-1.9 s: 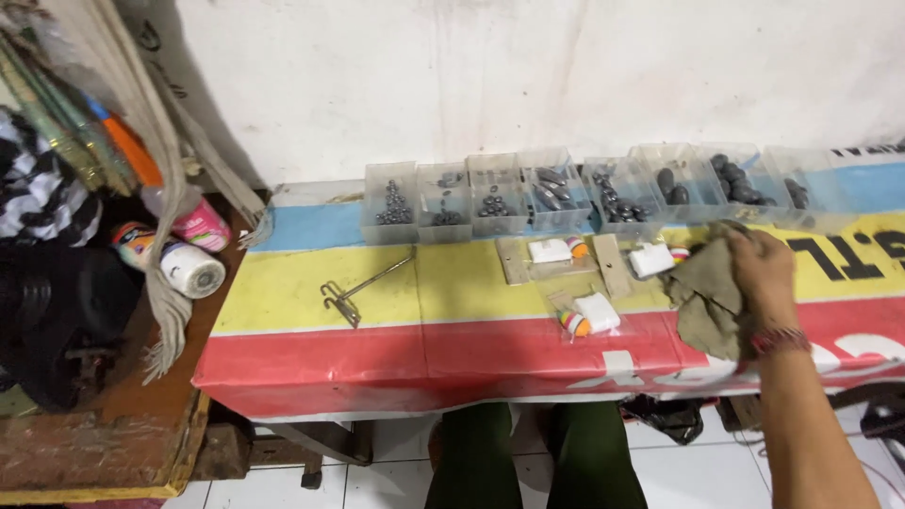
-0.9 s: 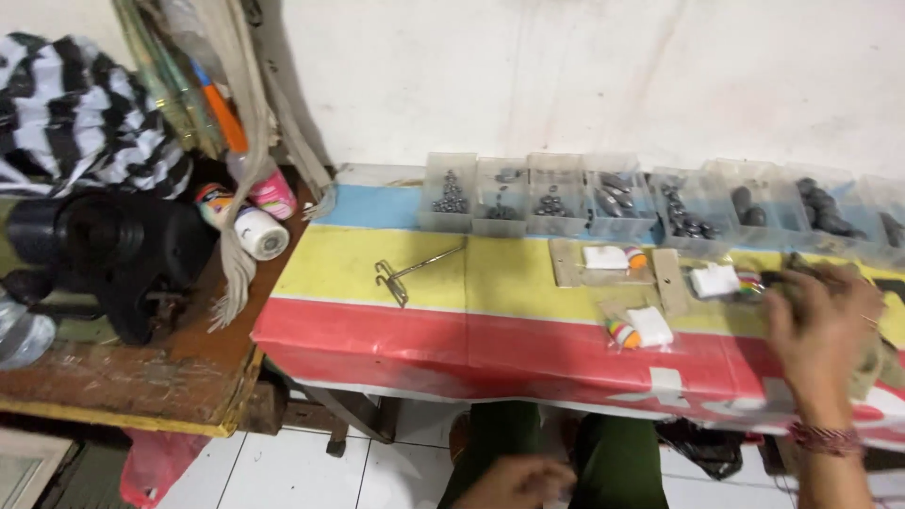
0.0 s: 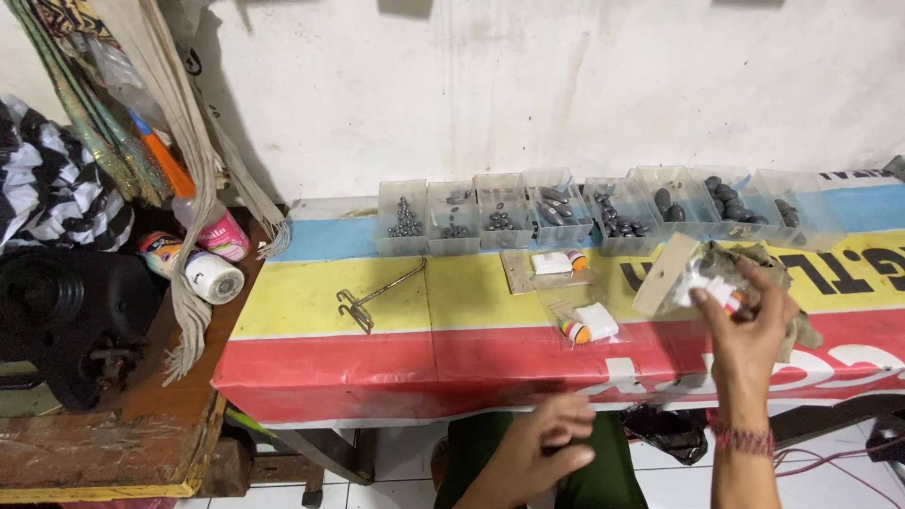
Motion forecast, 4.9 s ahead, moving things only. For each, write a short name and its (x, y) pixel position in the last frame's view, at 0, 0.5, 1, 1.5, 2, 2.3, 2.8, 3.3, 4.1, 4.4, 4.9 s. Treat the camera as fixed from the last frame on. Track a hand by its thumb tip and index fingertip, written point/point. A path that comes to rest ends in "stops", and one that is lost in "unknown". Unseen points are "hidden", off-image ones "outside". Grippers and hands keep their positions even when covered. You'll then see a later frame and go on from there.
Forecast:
metal display hook: (378, 291) (378, 291) (378, 291) (390, 323) (680, 388) (689, 428) (693, 415) (670, 405) (637, 407) (652, 405) (679, 404)
fishing float packet with card header: (693, 284) (514, 407) (504, 486) (493, 490) (531, 427) (575, 417) (590, 413) (596, 418) (618, 409) (642, 436) (662, 439)
left hand: (590, 451)/(591, 400) (505, 410)/(497, 393) (491, 468)/(486, 460) (470, 474)/(468, 467) (508, 409)/(514, 393) (560, 400)/(564, 386) (581, 400)/(588, 371) (591, 403)/(596, 378) (604, 408)/(619, 377) (641, 427)/(650, 386) (540, 269)/(497, 244)
right hand: (695, 291)/(738, 264) (623, 389)/(632, 361) (442, 335)/(436, 322) (407, 316)/(392, 318) (711, 399)/(704, 388) (718, 449)/(702, 427) (715, 438)/(701, 416) (665, 408)/(694, 374) (636, 440)/(656, 385) (680, 423)/(677, 415) (703, 422)/(702, 418)

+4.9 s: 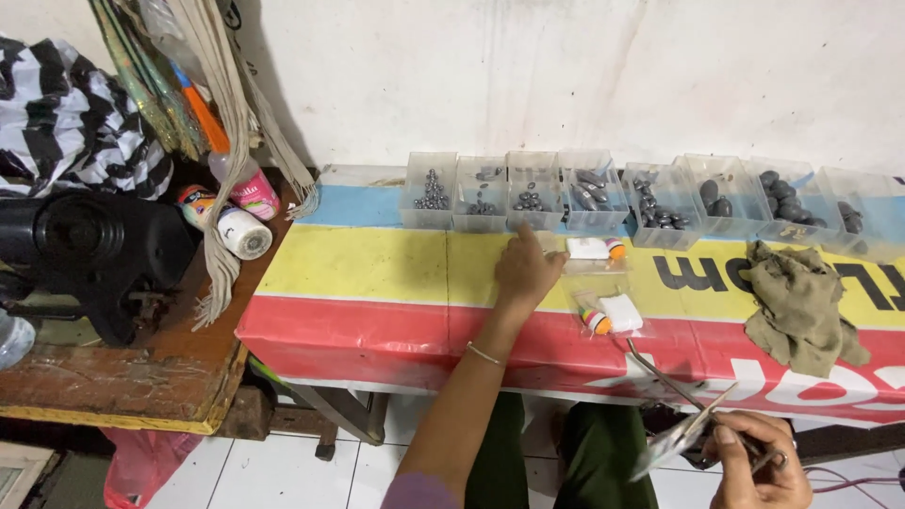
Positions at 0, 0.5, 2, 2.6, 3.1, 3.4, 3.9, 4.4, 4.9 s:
metal display hook: (699, 404) (698, 411) (726, 394) (719, 412) (735, 411) (768, 424) (727, 415) (728, 384) (726, 381)
fishing float packet with card header: (676, 438) (695, 428) (674, 404) (673, 419) (721, 448) (766, 452) (715, 445) (693, 415) (697, 412)
fishing float packet with card header: (583, 253) (593, 250) (624, 322) (641, 328) (689, 430) (736, 435) (696, 425) (674, 392) (679, 394)
fishing float packet with card header: (607, 308) (607, 308) (607, 308) (607, 308) (607, 308) (607, 308) (605, 297) (651, 304) (657, 308)
left hand: (566, 252)/(524, 223) (566, 250)/(554, 222) (603, 295)/(624, 268) (612, 355)/(665, 329) (668, 406)/(683, 363) (568, 276)/(542, 251) (566, 280)/(560, 265) (611, 296)/(622, 278) (615, 314)/(638, 290)
right hand: (723, 426)/(722, 421) (717, 427)/(718, 423) (752, 411)/(749, 405) (743, 427)/(736, 420) (773, 446)/(770, 438) (803, 458)/(799, 449) (758, 441)/(752, 435) (754, 408)/(753, 401) (755, 407)/(750, 400)

